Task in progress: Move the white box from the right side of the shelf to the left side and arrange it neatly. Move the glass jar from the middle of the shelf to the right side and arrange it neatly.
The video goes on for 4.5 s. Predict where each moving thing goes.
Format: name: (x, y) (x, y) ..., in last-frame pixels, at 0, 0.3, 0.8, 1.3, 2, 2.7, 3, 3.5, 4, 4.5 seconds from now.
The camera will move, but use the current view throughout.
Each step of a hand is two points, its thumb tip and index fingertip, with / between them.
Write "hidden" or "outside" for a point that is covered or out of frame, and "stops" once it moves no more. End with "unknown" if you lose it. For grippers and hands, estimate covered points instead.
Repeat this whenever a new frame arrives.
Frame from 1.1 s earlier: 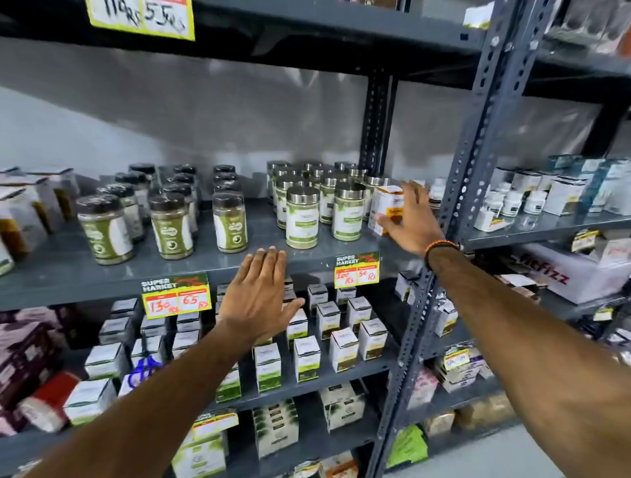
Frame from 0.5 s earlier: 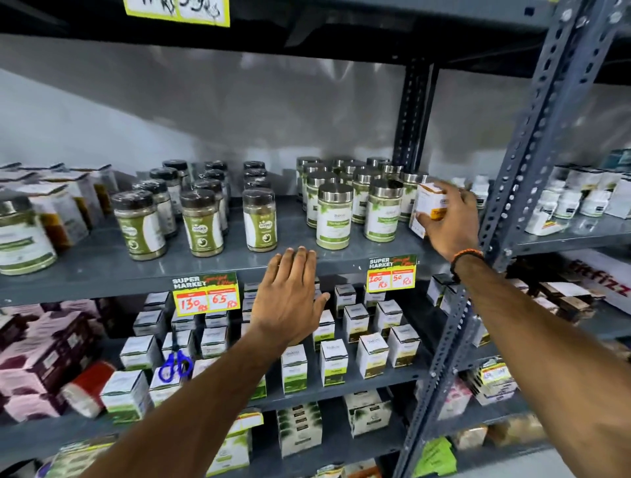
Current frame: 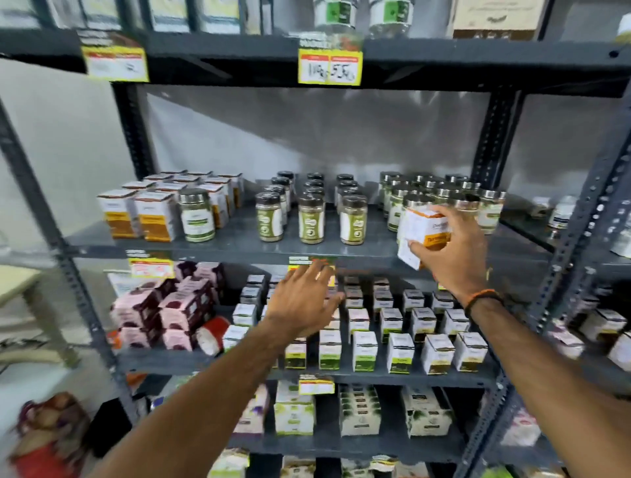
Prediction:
white and orange turmeric box: (422, 237) (282, 239) (233, 217) (230, 217) (238, 218) stops
glass jar with silver lid and green-white label: (197, 216) (197, 216) (197, 216) (197, 216) (194, 216) (187, 205) (282, 225) (513, 229) (520, 229) (507, 228)
left hand: (342, 293)/(331, 274) (165, 271)/(158, 256) (115, 247)/(102, 232) (115, 248)/(109, 232) (115, 248)/(109, 231) (110, 251)/(105, 238) (111, 268)/(96, 258) (392, 262)/(377, 245) (404, 264)/(392, 247) (400, 265)/(390, 247)
right hand: (411, 246)/(430, 211) (269, 249)/(285, 214) (219, 225)/(238, 194) (209, 224)/(236, 198) (172, 204)/(202, 185) (159, 189)/(193, 174) (259, 204)/(290, 190) (496, 206)/(523, 190) (506, 215)/(533, 201) (485, 242)/(515, 229)

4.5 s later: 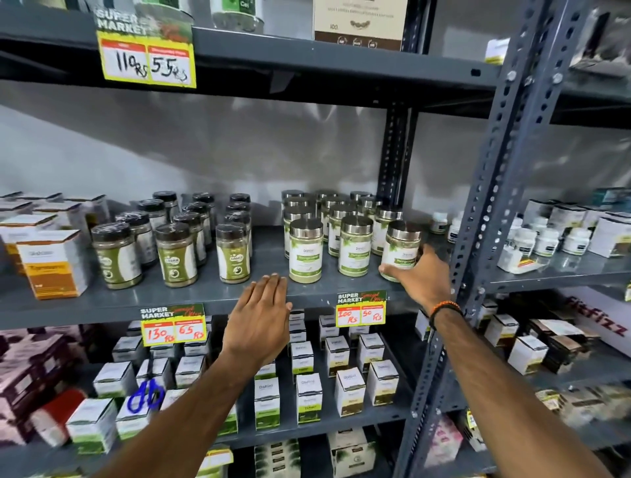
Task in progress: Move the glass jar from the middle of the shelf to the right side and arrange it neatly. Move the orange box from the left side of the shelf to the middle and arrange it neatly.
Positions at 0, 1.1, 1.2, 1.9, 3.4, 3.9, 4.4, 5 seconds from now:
white and orange turmeric box: (54, 264) (54, 264) (54, 264) (54, 264) (54, 264) (48, 261) (34, 255) outside
left hand: (285, 305)/(277, 282) (286, 306)/(278, 281) (287, 306)/(278, 281) (289, 305)/(279, 279) outside outside outside outside
right hand: (379, 269)/(408, 251) (378, 271)/(397, 253) (379, 271)/(398, 254) (378, 269)/(398, 255) outside/(46, 271) (15, 289)/(70, 259) outside/(64, 261) outside

